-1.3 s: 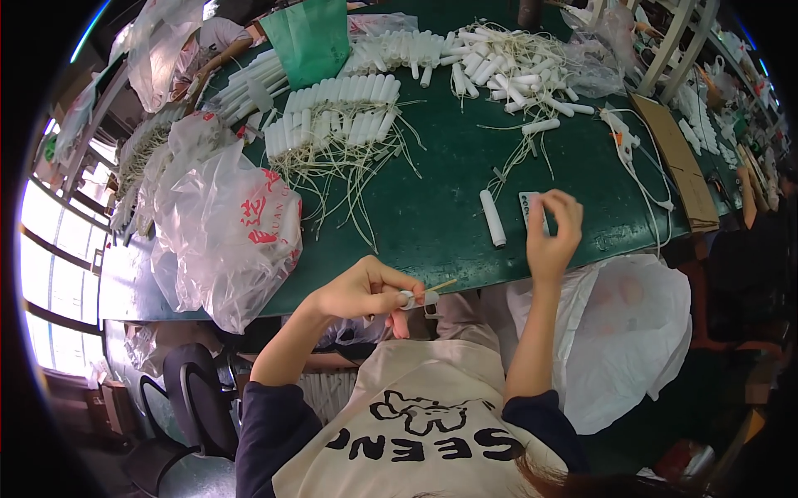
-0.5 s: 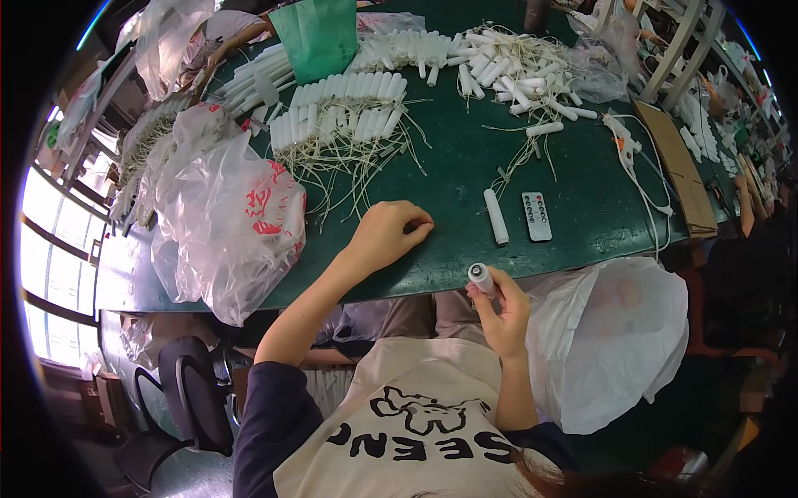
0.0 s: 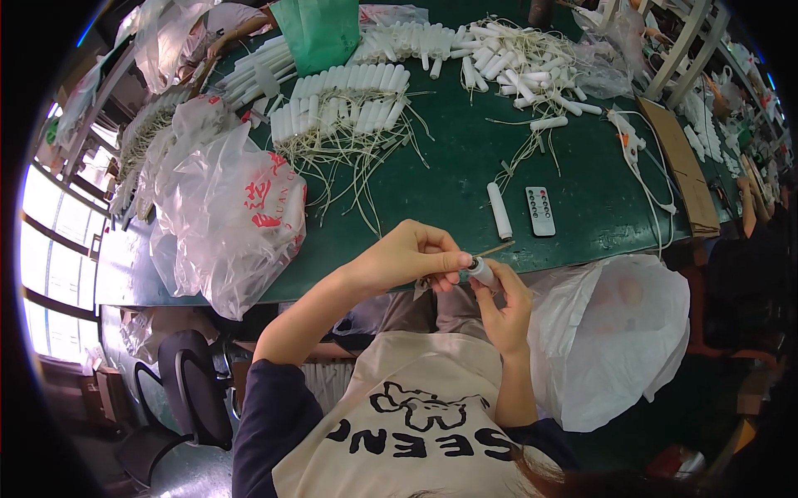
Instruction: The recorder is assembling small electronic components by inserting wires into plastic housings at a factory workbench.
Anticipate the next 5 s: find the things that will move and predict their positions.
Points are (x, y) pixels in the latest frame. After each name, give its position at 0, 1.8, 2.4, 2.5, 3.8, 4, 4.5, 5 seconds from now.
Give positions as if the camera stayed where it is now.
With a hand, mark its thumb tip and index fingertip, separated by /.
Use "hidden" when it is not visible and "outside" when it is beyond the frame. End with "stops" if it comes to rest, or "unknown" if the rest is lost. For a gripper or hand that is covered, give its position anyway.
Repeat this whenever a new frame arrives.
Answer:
white LED candle tube: (481, 273) (475, 292) (500, 259) (497, 260) (430, 277) (385, 307) (92, 274) (167, 245)
thin brass rod tester with white clip: (486, 254) (434, 297) (447, 217) (446, 213) (401, 233) stops
yellow battery: hidden hidden hidden hidden hidden (355, 315) (284, 266) (242, 233)
left hand: (467, 258)/(459, 268) (466, 291)/(482, 289) (439, 221)/(440, 218) (437, 219)/(437, 215) (383, 268)/(408, 269) (398, 334)/(396, 295) (89, 275)/(92, 258) (168, 238)/(174, 238)
right hand: (478, 283)/(479, 266) (467, 300)/(466, 288) (491, 271)/(497, 252) (489, 271)/(496, 253) (447, 291)/(437, 274) (396, 327)/(396, 294) (435, 297)/(436, 285) (440, 297)/(442, 292)

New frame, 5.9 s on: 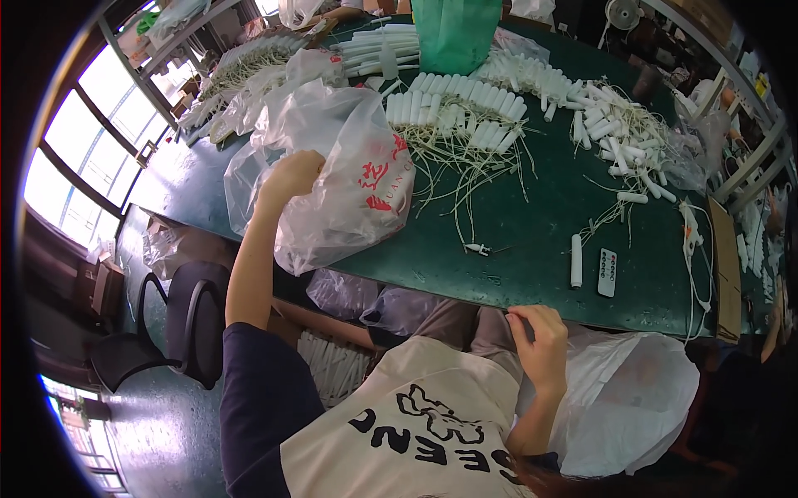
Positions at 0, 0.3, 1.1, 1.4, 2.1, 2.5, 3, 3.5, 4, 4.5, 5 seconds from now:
white LED candle tube: (576, 260) (576, 260) (576, 260) (566, 262) (555, 286) (529, 306) (598, 286) (592, 279) stops
yellow battery: (315, 169) (325, 175) (378, 206) (495, 207) (520, 219) (548, 208) (535, 210) (522, 206) (537, 205) (551, 196) (569, 197)
left hand: (308, 180)/(319, 169) (378, 182)/(376, 175) (427, 177)/(402, 170) (512, 211)/(497, 202) (535, 223)/(521, 216) (571, 222)/(554, 229) (552, 224)/(540, 231) (539, 216)/(526, 219) (555, 218)/(543, 224) (569, 214)/(561, 196) (584, 205)/(576, 203)
right hand: (513, 317)/(516, 313) (511, 318)/(515, 315) (581, 270)/(588, 262) (560, 275)/(565, 267) (539, 306)/(541, 286) (505, 324)/(508, 310) (567, 298)/(573, 283) (592, 242)/(603, 232) (596, 217)/(592, 210) (598, 212)/(597, 209) (598, 204)/(598, 201)

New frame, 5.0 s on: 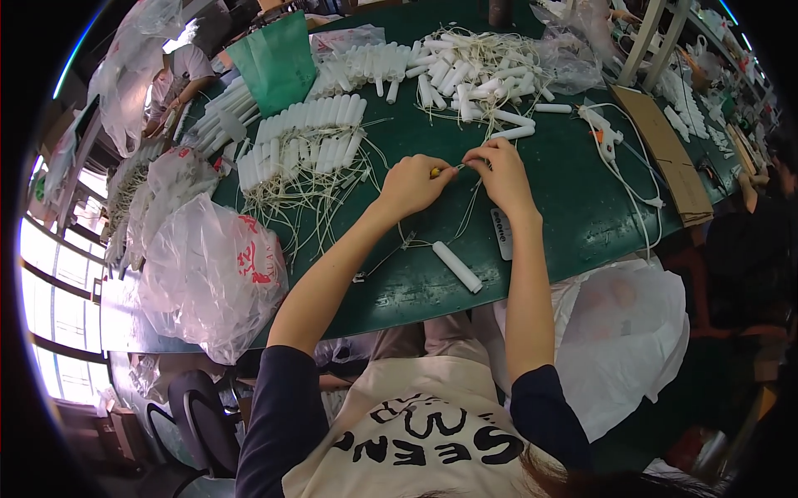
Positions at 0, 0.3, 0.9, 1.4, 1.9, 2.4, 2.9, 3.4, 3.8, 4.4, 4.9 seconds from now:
white LED candle tube: (456, 266) (456, 266) (456, 266) (460, 263) (587, 384) (529, 448) (417, 350) (410, 339) (412, 336) (416, 329) (421, 326)
yellow battery: (435, 172) (427, 161) (389, 159) (324, 176) (315, 257) (345, 285) (383, 319) (385, 324) (387, 328) hidden hidden
left hand: (454, 173)/(448, 174) (446, 163)/(445, 176) (416, 159)/(416, 166) (357, 166)/(366, 171) (345, 249)/(358, 258) (352, 284)/(370, 250) (393, 322)/(399, 285) (399, 319)/(394, 271) (381, 295)/(404, 275) (404, 273)/(401, 249) (384, 258)/(379, 252)
right hand: (471, 163)/(470, 159) (468, 160)/(467, 156) (463, 251)/(481, 235) (476, 268)/(487, 252) (659, 378)/(626, 354) (544, 442)/(526, 407) (405, 355)/(400, 323) (399, 345)/(399, 315) (402, 340)/(402, 310) (405, 334)/(406, 306) (410, 329)/(414, 301)

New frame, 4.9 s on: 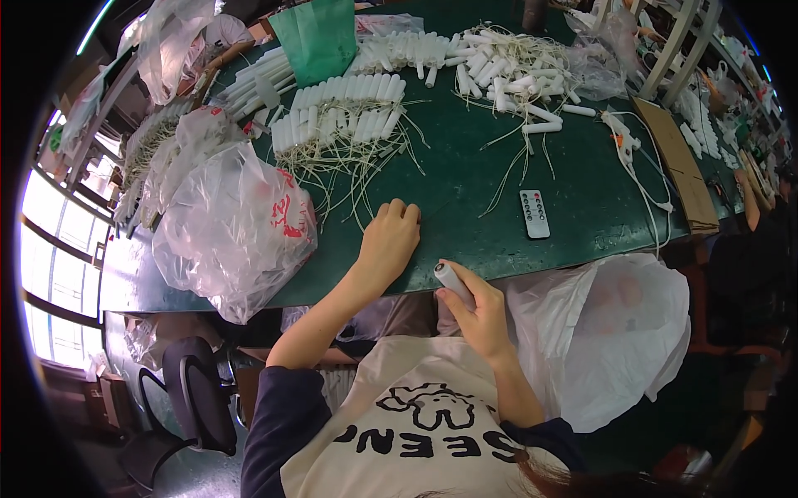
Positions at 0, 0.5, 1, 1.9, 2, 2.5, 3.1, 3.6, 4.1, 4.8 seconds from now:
white LED candle tube: (455, 286) (458, 287) (473, 280) (467, 304) (464, 308) (452, 305) (445, 300) (443, 299) (443, 294) (452, 296)
small remote control: (534, 214) (534, 214) (534, 214) (534, 214) (534, 214) (533, 212) (535, 252) (520, 278) (500, 293) (500, 298)
thin brass rod tester with white clip: hidden hidden (450, 221) (467, 299) (463, 311) (455, 298) (446, 293) (447, 293) (445, 285) (452, 290)
left hand: (416, 226)/(412, 220) (408, 226)/(407, 220) (439, 234)/(440, 241) (452, 300)/(462, 305) (451, 306)/(466, 310) (443, 299)/(452, 310) (435, 293)/(445, 302) (434, 294)/(442, 302) (431, 284)/(441, 292) (439, 289)/(447, 299)
right hand: (440, 291)/(446, 265) (445, 292)/(449, 268) (458, 285)/(463, 262) (449, 313)/(486, 289) (447, 320)/(483, 292) (520, 214)/(548, 211) (526, 242)/(529, 233) (526, 254)/(512, 272) (507, 269)/(493, 285) (474, 304)/(475, 295)

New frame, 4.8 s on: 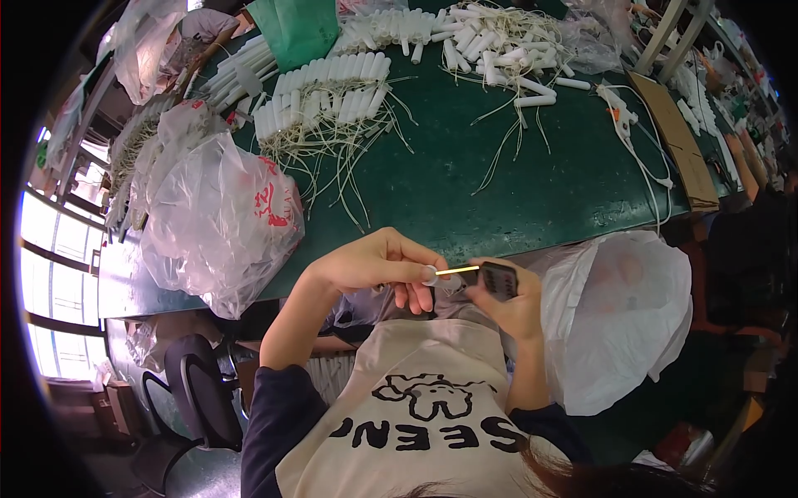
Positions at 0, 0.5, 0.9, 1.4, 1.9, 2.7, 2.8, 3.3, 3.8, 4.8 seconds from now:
white LED candle tube: (446, 280) (476, 267) (472, 248) (463, 235) (486, 239) (157, 242) (208, 174) hidden hidden hidden
small remote control: (497, 280) (504, 277) (504, 272) (481, 262) (516, 267) (519, 272) (522, 270) (529, 259) (530, 258) (539, 260)
thin brass rod tester with white clip: (448, 271) (429, 240) (417, 219) (404, 197) stops
left hand: (432, 273)/(441, 283) (430, 215)/(429, 213) (430, 194)/(442, 205) (428, 207)/(430, 249) (423, 225)/(423, 224) (126, 200)/(171, 202) (187, 128)/(227, 157) (323, 89)/(299, 93) (320, 112)/(295, 107) (402, 89)/(380, 74)
right hand: (470, 287)/(471, 277) (478, 272)/(487, 254) (490, 259)/(495, 241) (482, 240)/(474, 227) (494, 254)/(500, 230) (491, 261)/(499, 258) (490, 258)/(498, 257) (496, 255)/(505, 253) (499, 254)/(506, 252) (505, 253)/(510, 252)

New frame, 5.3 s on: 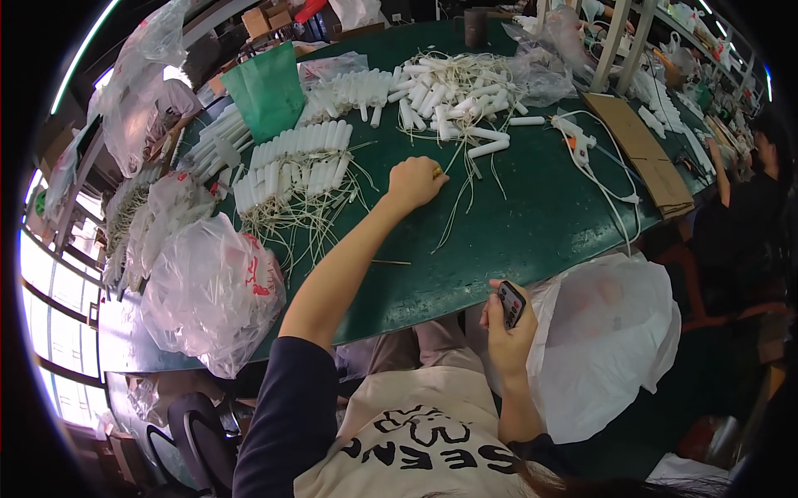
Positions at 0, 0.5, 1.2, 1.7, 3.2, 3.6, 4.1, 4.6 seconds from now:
small remote control: (510, 304) (496, 308) (500, 309) (516, 346) (531, 388) (522, 383) (524, 359) (526, 313)
white plastic bag with orange logo: (597, 344) (597, 344) (597, 344) (590, 337) (552, 351) (553, 351) (553, 354) (563, 351)
white LED candle tube: (487, 148) (489, 165) (495, 168) (495, 168) (495, 168) (495, 168) (495, 168) (503, 171)
tangled bunch of white candle tubes: (461, 122) (456, 134) (442, 138) (436, 137) (448, 142) (451, 147) (450, 151) (441, 173)
yellow battery: hidden (387, 188) hidden hidden hidden hidden hidden (416, 210)
left hand: (444, 180)/(432, 176) (390, 203)/(380, 196) (425, 145)/(393, 133) (426, 131)/(397, 125) (438, 149)/(411, 150) (445, 154)/(416, 162) (440, 173)/(412, 174) (422, 224)/(402, 228)
right hand: (492, 297)/(491, 286) (481, 298)/(480, 293) (484, 299)/(487, 292) (510, 351)/(519, 333) (530, 388)/(536, 385) (517, 388)/(531, 377) (547, 359)/(549, 358) (506, 324)/(501, 324)

